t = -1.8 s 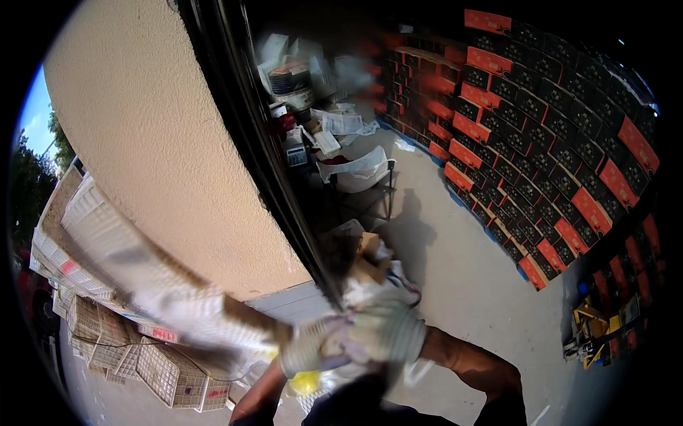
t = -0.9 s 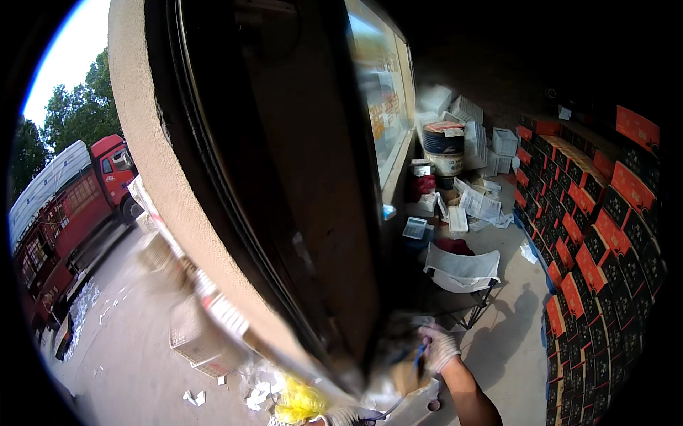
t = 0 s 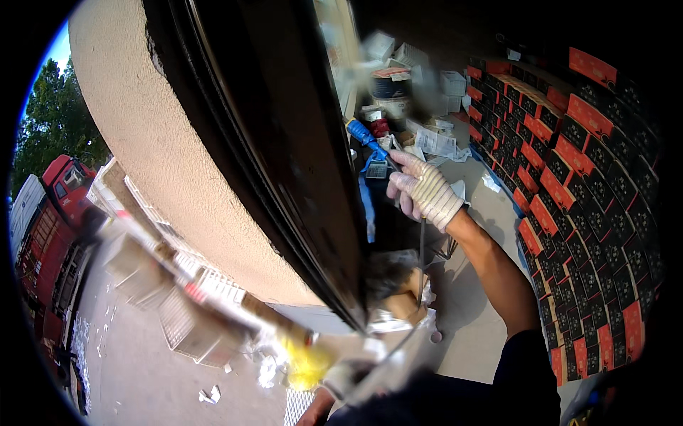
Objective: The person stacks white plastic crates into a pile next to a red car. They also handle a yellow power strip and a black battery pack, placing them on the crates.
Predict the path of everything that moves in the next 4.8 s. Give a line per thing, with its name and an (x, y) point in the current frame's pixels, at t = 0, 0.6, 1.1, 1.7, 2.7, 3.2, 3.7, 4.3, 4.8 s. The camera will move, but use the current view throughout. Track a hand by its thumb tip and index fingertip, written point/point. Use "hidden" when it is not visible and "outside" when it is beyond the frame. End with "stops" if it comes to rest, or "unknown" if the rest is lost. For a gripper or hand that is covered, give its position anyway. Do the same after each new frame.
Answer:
black power cord with blue plug: (423, 243) (386, 145) (350, 68) (356, 61) (351, 91) (353, 104) (372, 164) (162, 259) (162, 259)
left hand: (374, 369)/(379, 364) (357, 312)/(355, 305) (338, 273)/(335, 259) (339, 247)/(334, 231) (321, 257)/(321, 241) (328, 257)/(324, 239) (352, 275)/(339, 257) outside outside
right hand: (397, 174)/(390, 156) (356, 19)/(349, 26) outside outside outside outside (406, 61)/(390, 18) (298, 399)/(288, 395) (256, 404)/(260, 400)

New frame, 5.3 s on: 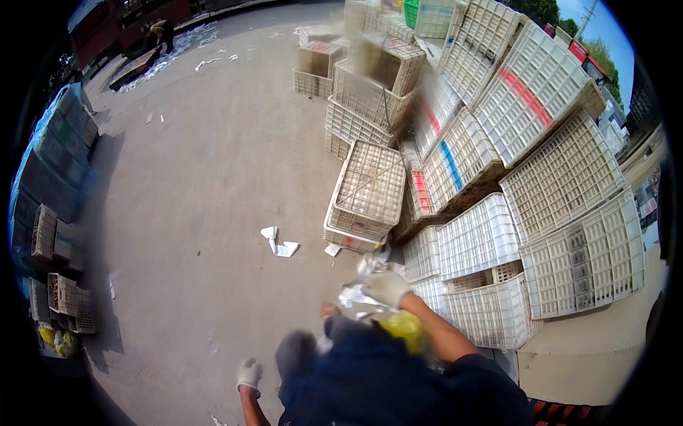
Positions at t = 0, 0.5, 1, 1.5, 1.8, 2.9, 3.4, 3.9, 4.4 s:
left hand: (257, 364)/(255, 360) (222, 304)/(225, 303) (198, 166)/(199, 166) (232, 150)/(234, 153) (228, 91)/(227, 92) (278, 67)/(277, 70) (279, 66)/(278, 70) (316, 38)/(319, 38) (381, 16)/(379, 11)
right hand: (366, 292)/(367, 287) (290, 220)/(294, 216) (300, 140)/(306, 144) (312, 59)/(316, 62) (333, 37)/(336, 40) (385, 11)/(389, 15) stops

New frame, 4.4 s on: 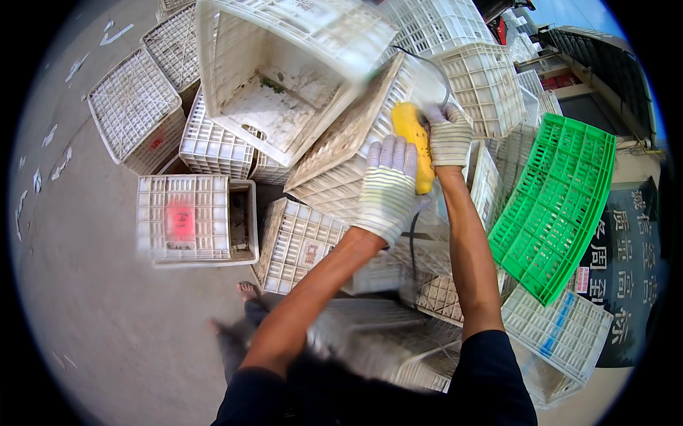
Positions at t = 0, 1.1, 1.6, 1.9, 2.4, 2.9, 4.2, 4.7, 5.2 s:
yellow power strip: (414, 144) (417, 143) (417, 140) (420, 143) (433, 147) stops
left hand: (425, 195)/(412, 143) (266, 263)/(275, 244) (204, 326)/(202, 312) (209, 326)/(208, 313) (210, 330)/(210, 323) (207, 335)/(203, 323) (132, 355)/(130, 345) (91, 337)/(90, 326) (61, 257)/(62, 249)
right hand: (426, 105)/(428, 118) (432, 105)/(435, 113) (428, 106)/(432, 110) (433, 129)/(444, 122) (432, 214)/(443, 198) (342, 280)/(343, 268) (168, 321)/(170, 308) (123, 306)/(127, 298) (99, 210)/(107, 206)

